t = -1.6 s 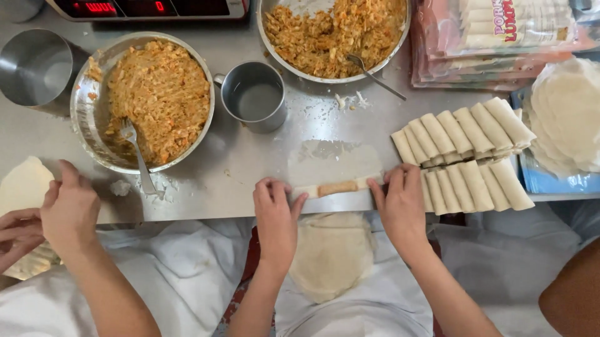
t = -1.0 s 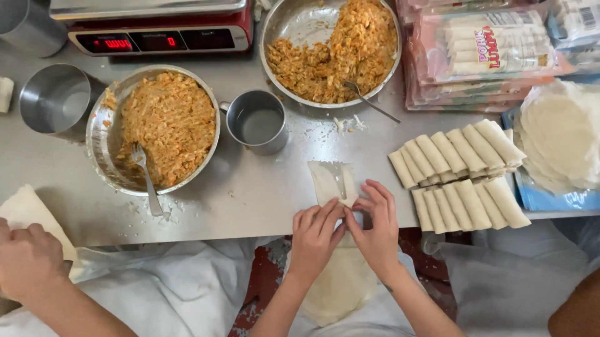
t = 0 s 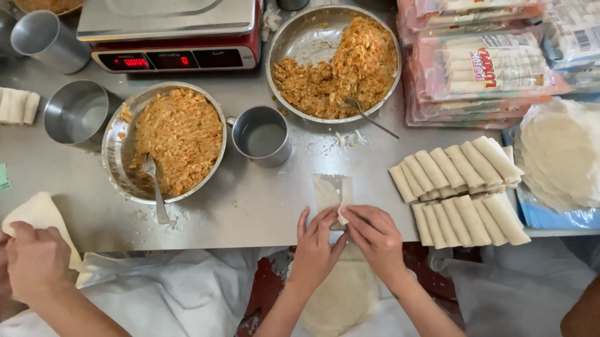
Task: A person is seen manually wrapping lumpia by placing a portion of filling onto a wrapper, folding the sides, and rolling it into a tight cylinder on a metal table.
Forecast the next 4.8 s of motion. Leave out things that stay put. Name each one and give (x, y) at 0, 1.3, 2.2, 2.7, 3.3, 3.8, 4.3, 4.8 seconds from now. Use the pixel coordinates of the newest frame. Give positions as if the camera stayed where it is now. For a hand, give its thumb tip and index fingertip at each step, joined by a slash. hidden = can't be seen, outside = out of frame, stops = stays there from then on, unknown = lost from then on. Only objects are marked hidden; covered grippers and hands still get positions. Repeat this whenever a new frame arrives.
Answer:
filled lumpia roll: (337, 216) (334, 199) (331, 182) (328, 168) (328, 187) (334, 192) (339, 216) (484, 216)
left hand: (346, 232)/(338, 221) (336, 212)/(336, 198) (325, 181)/(326, 179) (322, 171)/(326, 167) (327, 193)/(325, 184) (329, 202)/(330, 192) (332, 226)/(335, 206) (345, 290)/(348, 276)
right hand: (348, 222)/(343, 212) (342, 213)/(339, 199) (344, 180)/(338, 178) (343, 166)/(334, 165) (343, 194)/(329, 170) (341, 198)/(336, 181) (343, 228)/(340, 204) (488, 226)/(530, 212)

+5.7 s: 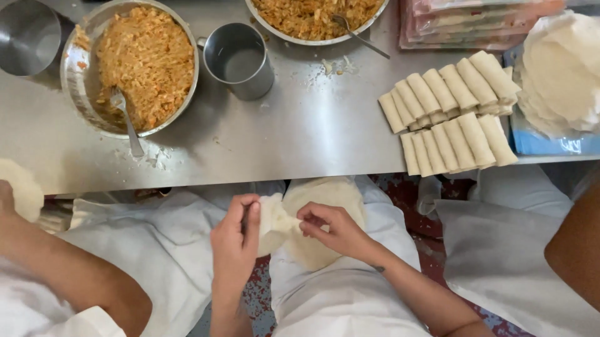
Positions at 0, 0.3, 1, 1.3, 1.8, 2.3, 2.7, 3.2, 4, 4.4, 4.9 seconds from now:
thin torn lumpia wrapper: (274, 223) (289, 218) (321, 213) (326, 220) (319, 208) (335, 217) (342, 221) (336, 217) (327, 214) stops
left hand: (252, 208)/(257, 205) (282, 258)/(285, 253) (313, 205)/(312, 194) (309, 202)/(310, 199) (318, 187)/(320, 195) (343, 219)/(337, 224) (343, 222)/(337, 219) (332, 230)/(323, 209) (321, 216)/(318, 212) (314, 215)/(314, 206) (288, 211)/(283, 205)
right hand: (303, 226)/(299, 224) (342, 214)/(338, 209) (342, 223)/(348, 221) (345, 237)/(346, 210) (328, 200)/(324, 194) (350, 217)/(345, 222) (354, 212)/(350, 218) (355, 205)/(345, 204) (334, 223)/(329, 198) (333, 225)/(331, 204) (356, 204)/(350, 204)

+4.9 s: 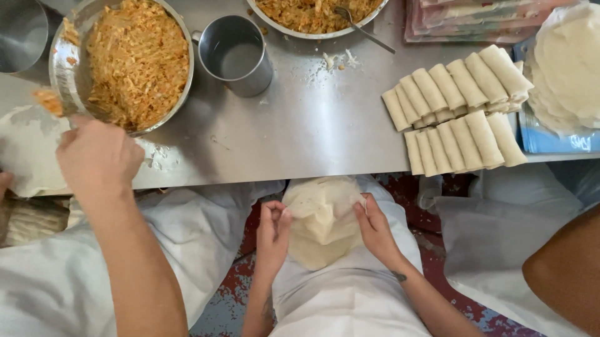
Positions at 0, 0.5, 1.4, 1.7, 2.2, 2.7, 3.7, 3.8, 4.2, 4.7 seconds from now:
thin torn lumpia wrapper: (323, 213) (320, 219) (313, 217) (323, 227) (302, 225) (296, 210) hidden hidden hidden hidden
lumpia wrapper with filling: hidden hidden hidden hidden hidden (327, 224) (331, 139) (326, 143) (321, 152) (321, 136)
left hand: (288, 214)/(283, 207) (278, 209)/(278, 208) (270, 216)/(272, 206) (315, 225)/(308, 217) (280, 220)/(280, 213) (310, 213)/(306, 201) (330, 149)/(306, 113) (329, 148)/(307, 114) (309, 171)/(290, 148) (331, 171)/(288, 131)
right hand: (357, 205)/(352, 205) (352, 206)/(360, 210) (345, 219)/(347, 218) (343, 220)/(337, 214) (327, 224)/(330, 231) (325, 236)/(326, 204) (344, 128)/(347, 106) (318, 113)/(325, 95) (215, 88)/(240, 75) (325, 120)/(318, 87)

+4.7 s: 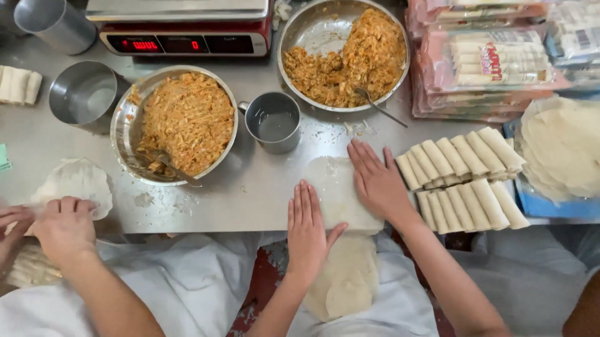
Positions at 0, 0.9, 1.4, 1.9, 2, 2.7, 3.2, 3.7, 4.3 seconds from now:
lumpia wrapper with filling: (339, 194) (345, 200) (345, 200) (345, 200) (345, 200) (345, 200) (344, 204) (347, 194) (342, 206)
metal fork: (381, 110) (386, 91) (392, 84) (395, 68) (397, 85) (375, 195) (371, 210) (360, 90) (360, 89)
left hand: (349, 226)/(312, 189) (325, 207)/(308, 186) (324, 209)/(309, 188) (324, 209)/(309, 189) (325, 208)/(309, 189) (311, 239)/(310, 194) (326, 233)/(328, 199) (331, 199)/(331, 188) (332, 221)/(334, 200)
right hand: (346, 181)/(340, 152) (397, 97)/(387, 88) (401, 91)/(392, 95) (405, 79)/(398, 78) (398, 89)/(393, 93) (378, 200)/(373, 195) (378, 212)/(378, 212) (366, 123)/(354, 100) (367, 209)/(351, 194)

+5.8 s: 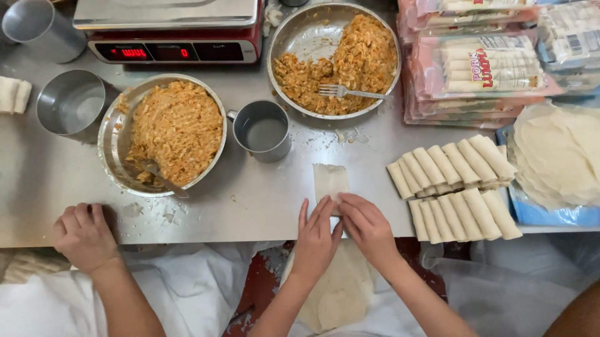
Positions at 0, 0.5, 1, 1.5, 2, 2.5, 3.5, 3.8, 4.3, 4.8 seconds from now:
lumpia wrapper with filling: (333, 199) (335, 192) (331, 182) (328, 170) (335, 206) (340, 213) (356, 229) (376, 229) (484, 207) (491, 205)
left hand: (341, 218)/(335, 202) (330, 200)/(331, 193) (330, 183)/(329, 179) (321, 169)/(324, 165) (334, 209)/(335, 199) (330, 217)/(331, 199) (230, 140)/(203, 103) (366, 224)/(372, 217) (328, 256)/(332, 244) (330, 278)/(326, 265)
right hand: (344, 213)/(341, 205) (346, 196)/(344, 191) (343, 183)/(338, 174) (344, 169)/(337, 167) (343, 208)/(339, 200) (346, 224)/(341, 192) (366, 238)/(366, 199) (386, 235)/(376, 222) (488, 218)/(551, 196) (354, 278)/(356, 270)

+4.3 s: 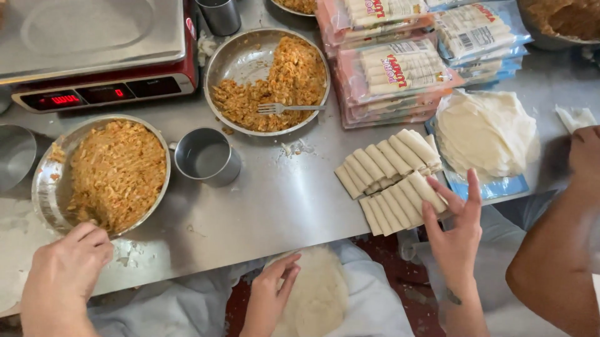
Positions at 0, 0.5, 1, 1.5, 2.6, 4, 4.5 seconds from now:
thin round lumpia wrapper: (314, 290) (310, 288) (309, 300) (307, 230) (298, 218) (282, 217) (280, 220)
left hand: (297, 267)/(299, 254) (307, 288)/(301, 276) (325, 310)/(313, 281) (274, 227)/(279, 222) (294, 217)/(276, 190) (339, 237)/(331, 221) (310, 245)/(265, 212)
right hand: (427, 202)/(469, 173) (330, 284)/(331, 275) (321, 293)/(320, 293) (328, 208)/(332, 209) (309, 194)/(306, 177) (189, 183)/(206, 166) (268, 206)/(263, 176)

